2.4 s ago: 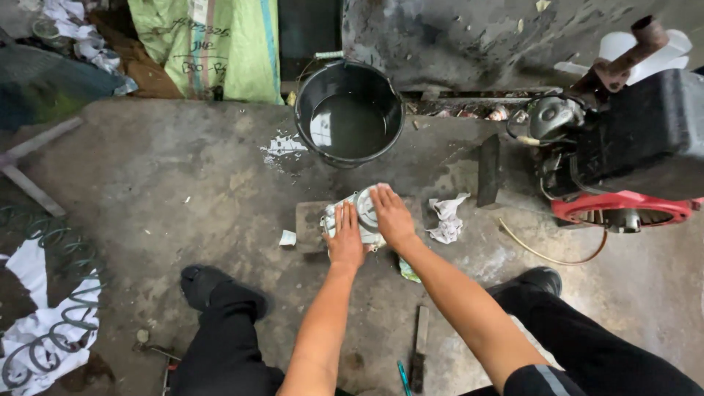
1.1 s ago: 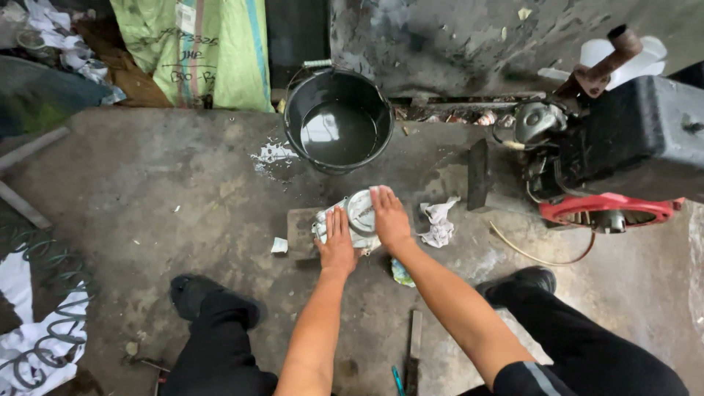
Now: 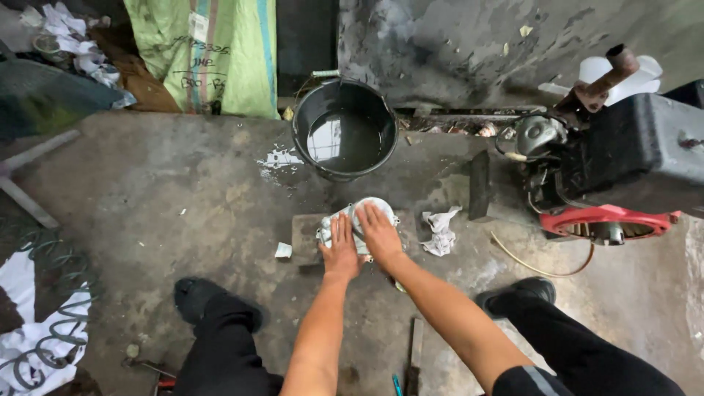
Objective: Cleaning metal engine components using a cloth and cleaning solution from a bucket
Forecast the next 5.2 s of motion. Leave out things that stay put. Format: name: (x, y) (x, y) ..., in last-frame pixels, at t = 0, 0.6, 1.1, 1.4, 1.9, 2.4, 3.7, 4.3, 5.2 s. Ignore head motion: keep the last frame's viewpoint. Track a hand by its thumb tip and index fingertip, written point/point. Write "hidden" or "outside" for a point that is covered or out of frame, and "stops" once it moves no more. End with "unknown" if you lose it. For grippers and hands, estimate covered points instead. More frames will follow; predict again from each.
small folded grey scrubbing pad: (366, 206) (363, 213) (368, 220) (373, 213) (380, 202) (388, 191) (391, 184) hidden hidden
right hand: (366, 226)/(357, 208) (359, 235)/(352, 218) (367, 243)/(358, 227) (361, 221)/(354, 207) (361, 236)/(354, 220) (363, 247)/(356, 232) (363, 244)/(356, 229) (357, 227)/(353, 212) (380, 214)/(377, 198)

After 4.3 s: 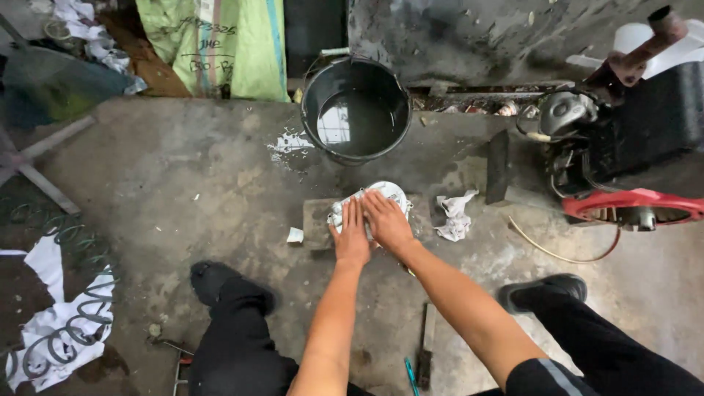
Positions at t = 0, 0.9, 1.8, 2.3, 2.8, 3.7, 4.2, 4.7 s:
left hand: (373, 244)/(359, 203) (373, 246)/(357, 203) (373, 244)/(357, 201) (363, 236)/(356, 203) (363, 234)/(357, 201) (363, 237)/(356, 202) (372, 242)/(356, 203) (371, 243)/(356, 198)
right hand: (365, 213)/(362, 197) (389, 199)/(386, 183) (393, 204)/(388, 186) (376, 225)/(366, 208) (373, 236)/(364, 216) (374, 234)/(364, 215) (372, 217)/(361, 201) (388, 205)/(380, 188)

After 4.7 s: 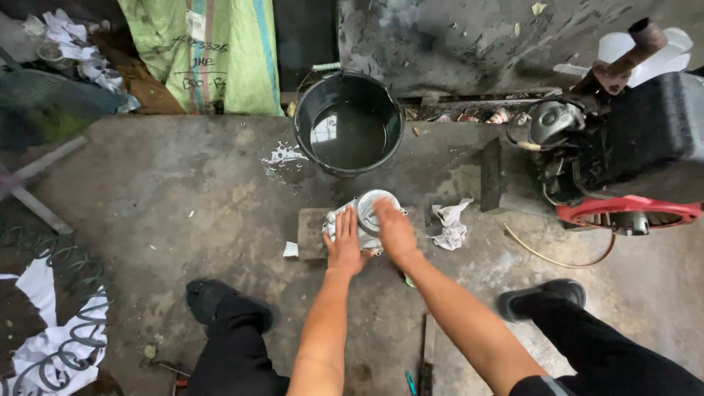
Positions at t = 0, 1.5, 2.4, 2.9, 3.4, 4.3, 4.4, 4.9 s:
left hand: (370, 255)/(354, 211) (370, 254)/(353, 211) (370, 253)/(352, 210) (365, 252)/(353, 212) (370, 253)/(352, 211) (368, 255)/(352, 211) (357, 241)/(351, 213) (359, 248)/(354, 214)
right hand: (385, 217)/(377, 200) (386, 214)/(380, 212) (380, 218)/(374, 207) (365, 234)/(357, 217) (391, 211)/(387, 200) (384, 217)/(379, 199) (365, 230)/(361, 214) (365, 236)/(359, 217)

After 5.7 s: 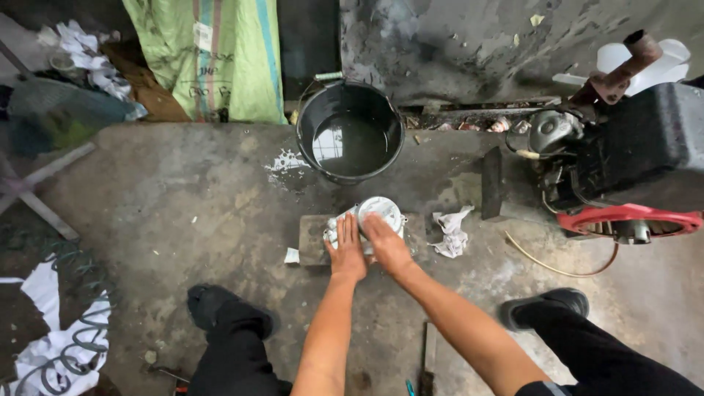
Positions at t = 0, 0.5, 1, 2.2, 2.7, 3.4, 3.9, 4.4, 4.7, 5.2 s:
small folded grey scrubbing pad: (394, 202) (398, 202) hidden (397, 201) hidden hidden (365, 220) (366, 220) (366, 220) (378, 207)
right hand: (373, 235)/(363, 221) (396, 219)/(391, 202) (382, 228)/(376, 211) (393, 220)/(389, 201) (371, 236)/(364, 218) (383, 223)/(378, 208) (365, 240)/(355, 225) (387, 227)/(378, 210) (363, 238)/(354, 224) (384, 223)/(380, 205)

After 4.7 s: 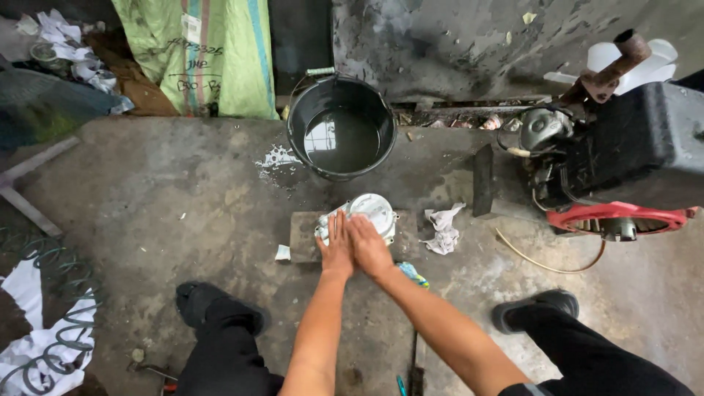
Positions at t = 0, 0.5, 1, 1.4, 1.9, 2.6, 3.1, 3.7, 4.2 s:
small folded grey scrubbing pad: (359, 218) (371, 204) (382, 192) (378, 189) (382, 192) (381, 189) (381, 193) (373, 210) hidden
right hand: (355, 236)/(346, 221) (376, 221)/(372, 202) (379, 210)/(375, 190) (375, 205)/(369, 189) (380, 212)/(374, 193) (383, 207)/(375, 188) (379, 211)/(373, 194) (376, 231)/(365, 212) (377, 217)/(370, 201)

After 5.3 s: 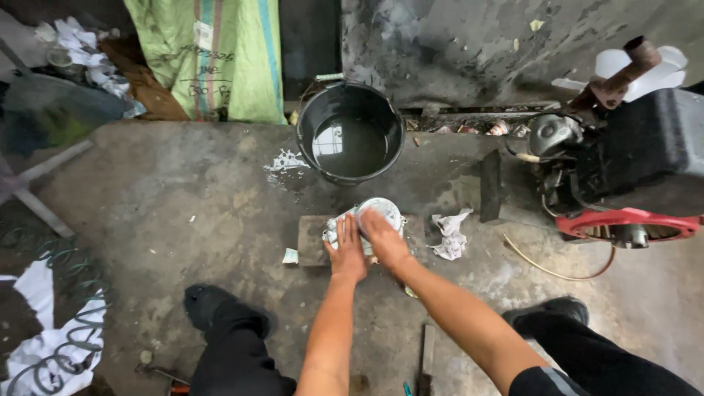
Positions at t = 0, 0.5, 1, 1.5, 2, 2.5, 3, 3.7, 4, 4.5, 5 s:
small folded grey scrubbing pad: hidden (393, 197) (386, 203) (387, 201) (386, 199) (386, 197) (386, 198) (387, 199) (387, 199) (369, 214) (385, 198)
right hand: (371, 229)/(363, 215) (402, 196)/(394, 186) (387, 206)/(386, 207) (386, 212)/(381, 206) (371, 228)/(365, 220) (383, 211)/(378, 201) (373, 224)/(368, 213) (374, 222)/(368, 210) (386, 216)/(380, 201) (368, 230)/(360, 219) (380, 211)/(376, 200)

